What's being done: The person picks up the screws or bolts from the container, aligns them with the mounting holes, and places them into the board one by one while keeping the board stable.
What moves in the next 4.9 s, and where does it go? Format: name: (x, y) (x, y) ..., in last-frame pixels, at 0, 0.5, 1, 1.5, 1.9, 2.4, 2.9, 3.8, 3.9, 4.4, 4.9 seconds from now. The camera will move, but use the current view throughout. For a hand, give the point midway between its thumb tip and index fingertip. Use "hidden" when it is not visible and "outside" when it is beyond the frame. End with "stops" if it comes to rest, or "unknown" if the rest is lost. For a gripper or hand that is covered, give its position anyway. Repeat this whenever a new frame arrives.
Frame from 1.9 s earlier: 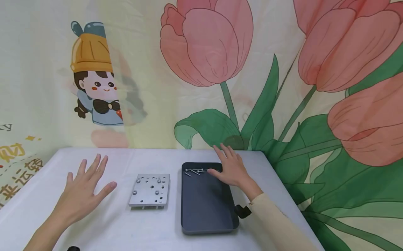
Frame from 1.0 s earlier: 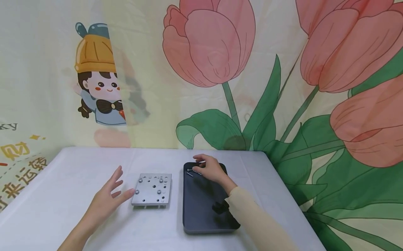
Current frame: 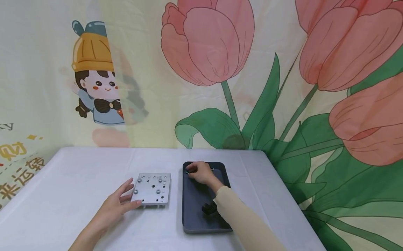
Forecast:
silver screw: (189, 174) (189, 174) (188, 174) (188, 173) (185, 168) (174, 167) (162, 169) (148, 174) (146, 174) (144, 174) (143, 175)
right hand: (186, 173) (185, 174) (184, 174) (186, 173) (182, 167) (172, 166) (159, 167) (144, 171) (143, 172) (140, 173) (139, 175)

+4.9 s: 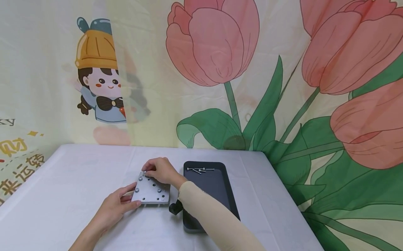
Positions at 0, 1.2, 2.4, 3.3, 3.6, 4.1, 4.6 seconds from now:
silver screw: (196, 172) (196, 172) (194, 172) (197, 171) (194, 168) (187, 165) (171, 166)
right hand: (141, 174) (194, 165) (192, 172) (194, 168) (192, 167) (185, 164) (169, 165)

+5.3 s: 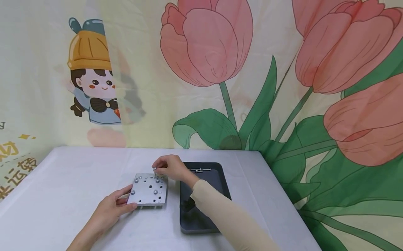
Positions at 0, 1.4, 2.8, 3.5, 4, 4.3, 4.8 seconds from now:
right hand: (152, 171) (149, 174) (196, 170) (196, 176) (196, 175) (194, 172) (189, 170)

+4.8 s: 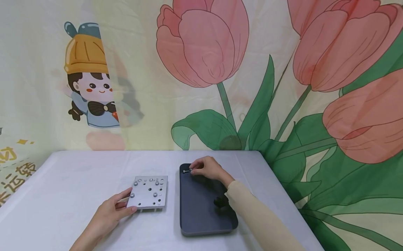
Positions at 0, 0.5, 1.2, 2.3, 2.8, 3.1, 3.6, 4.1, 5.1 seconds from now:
silver screw: (190, 169) (185, 170) (174, 171) (163, 176) (162, 177) stops
right hand: (188, 171) (183, 170) (172, 171) (161, 177) (160, 178) (160, 179) (160, 180) (177, 166) (197, 173)

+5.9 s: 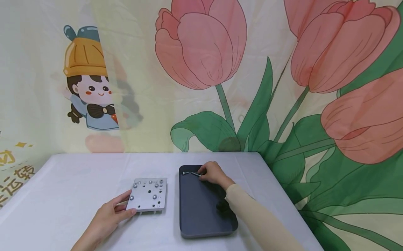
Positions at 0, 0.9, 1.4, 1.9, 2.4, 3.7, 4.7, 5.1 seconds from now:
silver screw: (196, 174) (196, 174) (196, 173) (193, 172) (187, 172) (161, 185) (159, 189) (160, 191)
right hand: (197, 177) (197, 173) (195, 170) (190, 169) (185, 170) (160, 183) (156, 190) (163, 185)

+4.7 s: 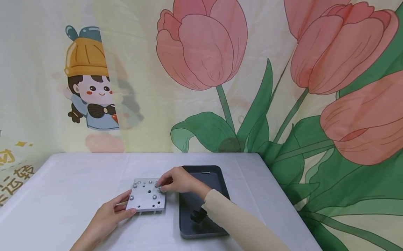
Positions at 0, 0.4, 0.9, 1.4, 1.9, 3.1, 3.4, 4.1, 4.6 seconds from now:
silver screw: (205, 173) (205, 173) (205, 173) (205, 173) (205, 174) (202, 175) (199, 176) (189, 176) (177, 179)
right hand: (157, 190) (164, 185) (193, 170) (204, 173) (204, 175) (203, 176) (199, 175) (187, 174) (174, 178)

